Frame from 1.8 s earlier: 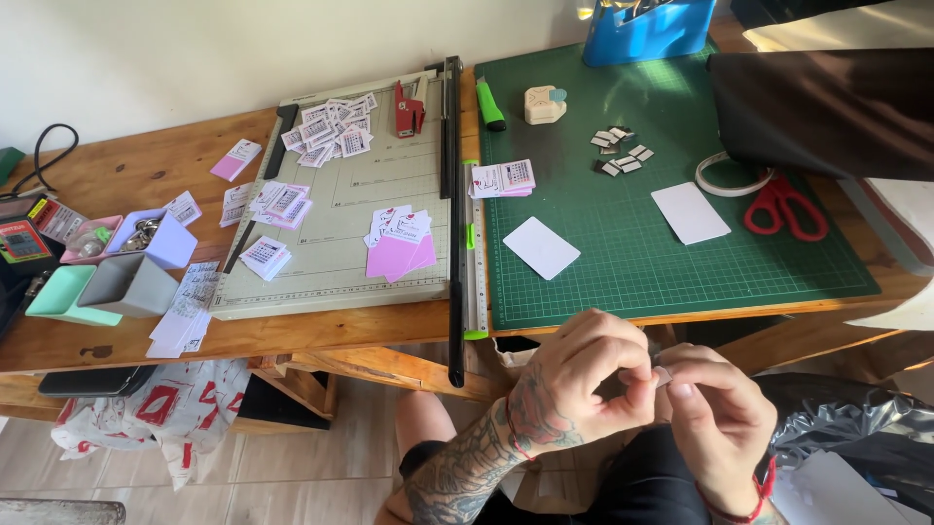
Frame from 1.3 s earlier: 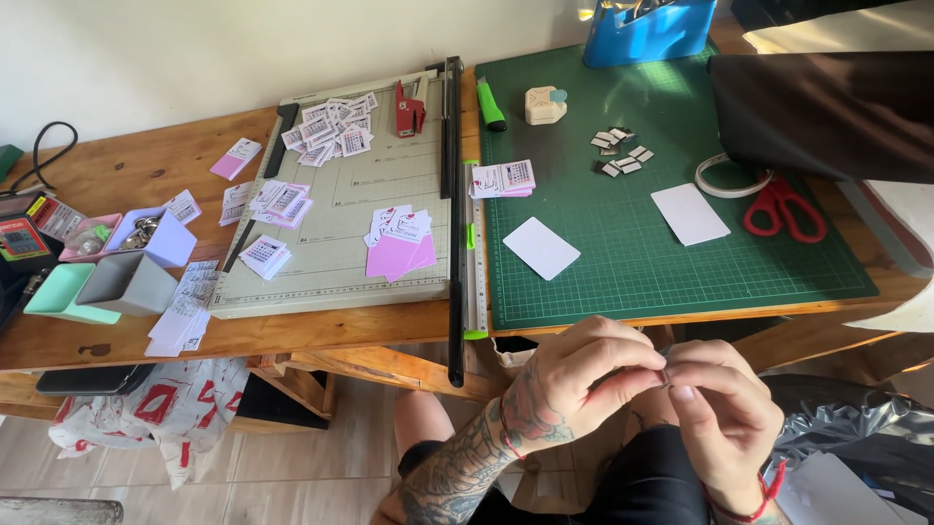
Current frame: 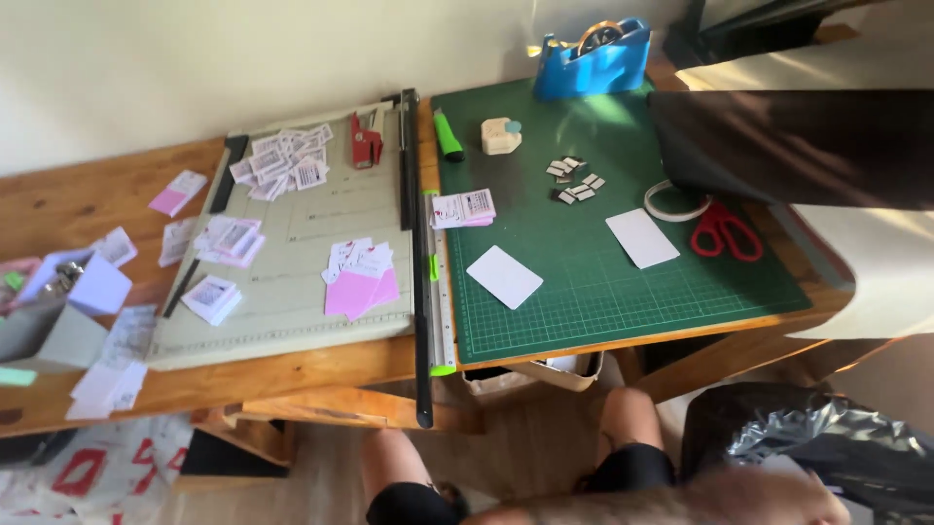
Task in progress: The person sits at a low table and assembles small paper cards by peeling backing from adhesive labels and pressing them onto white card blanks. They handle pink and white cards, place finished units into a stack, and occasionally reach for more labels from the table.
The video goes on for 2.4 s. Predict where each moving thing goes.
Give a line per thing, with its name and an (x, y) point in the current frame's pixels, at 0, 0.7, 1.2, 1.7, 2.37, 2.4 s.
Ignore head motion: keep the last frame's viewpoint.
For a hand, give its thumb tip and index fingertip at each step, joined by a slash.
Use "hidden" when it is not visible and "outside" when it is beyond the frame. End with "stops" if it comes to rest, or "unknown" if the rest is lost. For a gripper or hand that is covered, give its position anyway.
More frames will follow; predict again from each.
small black adhesive magnet: (594, 334) (569, 271) (496, 261) stops
left hand: (793, 502)/(801, 516) (479, 438)/(505, 433) (410, 326)/(430, 317) (480, 293)/(491, 280) stops

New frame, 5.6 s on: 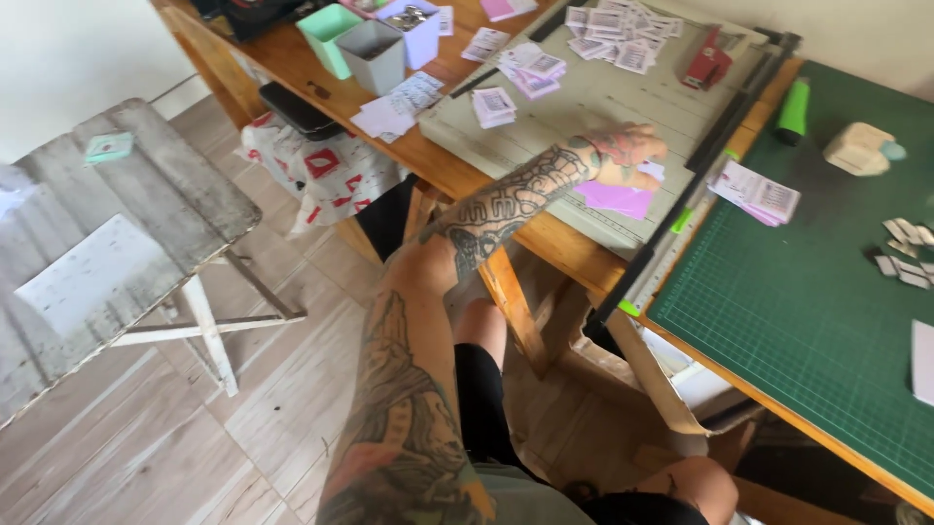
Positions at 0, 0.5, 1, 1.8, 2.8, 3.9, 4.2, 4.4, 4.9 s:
white-backed calendar card: (754, 191) (754, 191) (754, 191) (754, 191) (759, 263) (807, 308) stops
left hand: (655, 189)/(661, 164) (642, 173)/(657, 163) (642, 173)/(653, 162) (792, 224)/(821, 185) (807, 279)/(786, 252) (869, 261)/(878, 243) (845, 229)/(844, 227) (846, 228)/(842, 225) (808, 339)/(814, 341)

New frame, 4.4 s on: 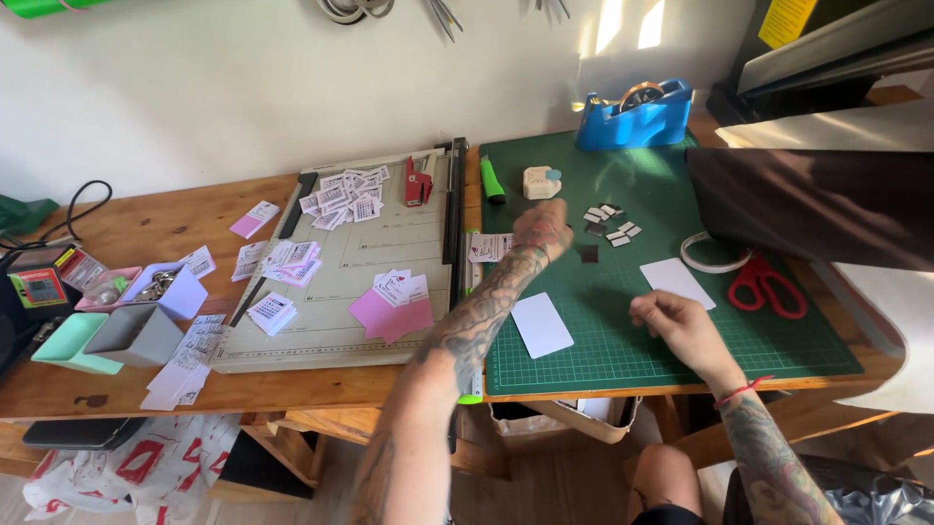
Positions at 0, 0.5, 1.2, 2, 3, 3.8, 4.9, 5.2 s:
small black adhesive magnet: hidden (612, 325) (613, 342) (614, 348) stops
left hand: (562, 231)/(559, 230) (583, 324)/(587, 322) (612, 339)/(610, 338) (607, 345)/(604, 342) (609, 348)/(603, 345) (603, 343)/(605, 339) stops
right hand: (636, 302)/(630, 315) (641, 311)/(628, 298) (636, 368)/(623, 350) (625, 368)/(627, 352) (615, 393)/(621, 358) (613, 403)/(620, 358) stops

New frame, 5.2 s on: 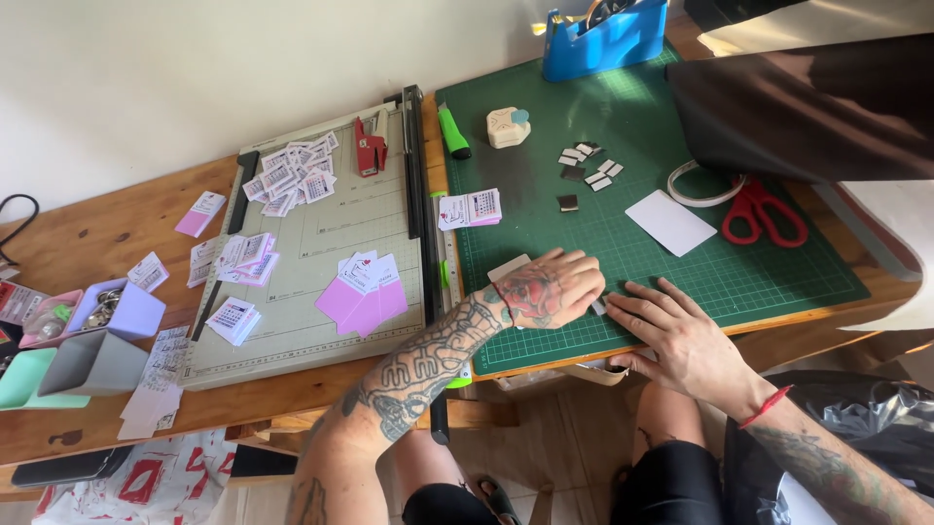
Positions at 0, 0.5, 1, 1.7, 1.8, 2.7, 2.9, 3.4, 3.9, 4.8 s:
white backing strip: hidden (583, 295) (626, 239) stops
left hand: (593, 298)/(587, 297) (583, 300)/(585, 299) (608, 235)/(644, 211) (575, 321)/(594, 312) (577, 319)/(595, 309) (577, 329)/(596, 314) stops
right hand: (610, 363)/(609, 313) (608, 363)/(609, 310) (603, 363)/(605, 311) (622, 305)/(613, 293) (610, 301)/(602, 295) (613, 304)/(613, 305) stops

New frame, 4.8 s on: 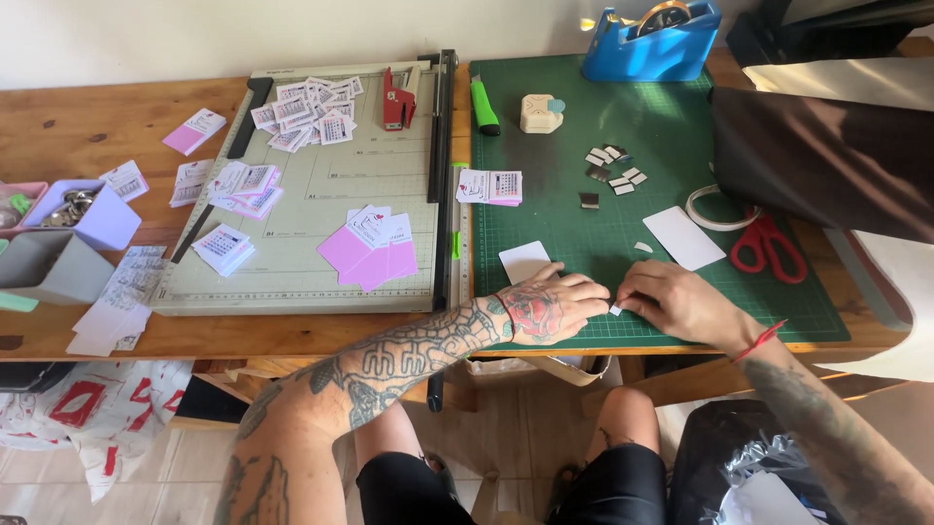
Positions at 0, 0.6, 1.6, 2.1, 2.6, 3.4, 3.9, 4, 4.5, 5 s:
white-backed calendar card: (525, 264) (525, 264) (525, 264) (525, 264) (525, 264) (525, 264) (525, 264) (525, 264) (525, 264) (537, 289)
small black adhesive magnet: (614, 308) (615, 308) (615, 270) (596, 256) (591, 242) (535, 262) (538, 263) (541, 261) (539, 266) hidden
white backing strip: (616, 309) (615, 309) hidden hidden hidden (661, 263) stops
left hand: (583, 324)/(600, 314) (581, 324)/(597, 313) (586, 285)/(602, 278) (577, 259)/(587, 248) (546, 231)/(561, 226) (493, 290)/(508, 281) (517, 299)/(526, 281) (517, 297)/(529, 277) (515, 295)/(533, 276) (515, 299)/(532, 287)
right hand: (622, 308)/(621, 301) (617, 303)/(622, 300) (659, 255)/(677, 249) (635, 259)/(630, 243) (598, 246)/(595, 240) (545, 253)/(548, 266) (547, 254)/(548, 262) (544, 254)/(547, 262) (548, 258)/(553, 251) (539, 287)/(532, 282)

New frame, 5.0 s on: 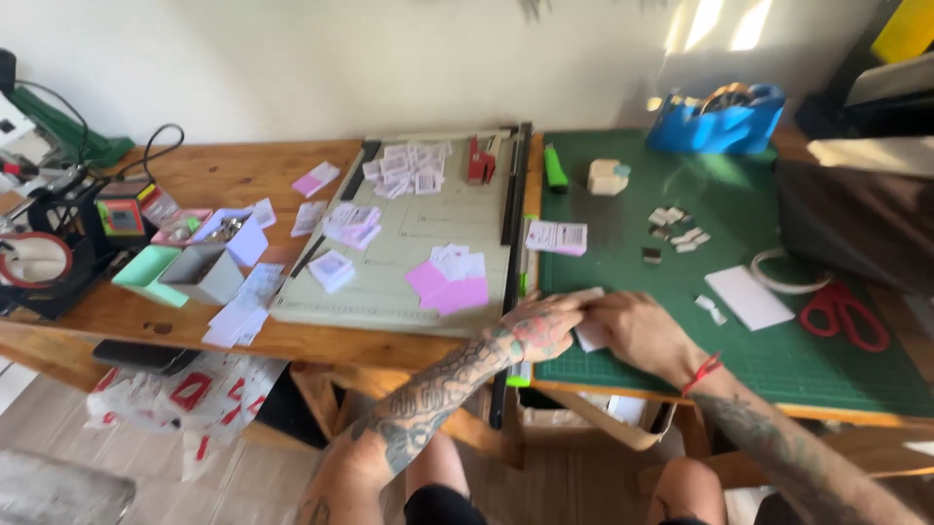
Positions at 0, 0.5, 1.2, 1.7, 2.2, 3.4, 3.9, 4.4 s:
white-backed calendar card: (590, 324) (625, 374) (459, 205) (845, 128) outside (464, 243) (305, 214) (311, 216)
left hand: (568, 336)/(584, 328) (584, 329)/(594, 309) (452, 210)/(434, 177) (327, 185)/(310, 186) (359, 202)/(354, 169) (438, 252)/(411, 203) (327, 196)/(286, 201) (409, 145)/(409, 141)
right hand: (592, 329)/(585, 324) (628, 387)/(622, 375) unknown

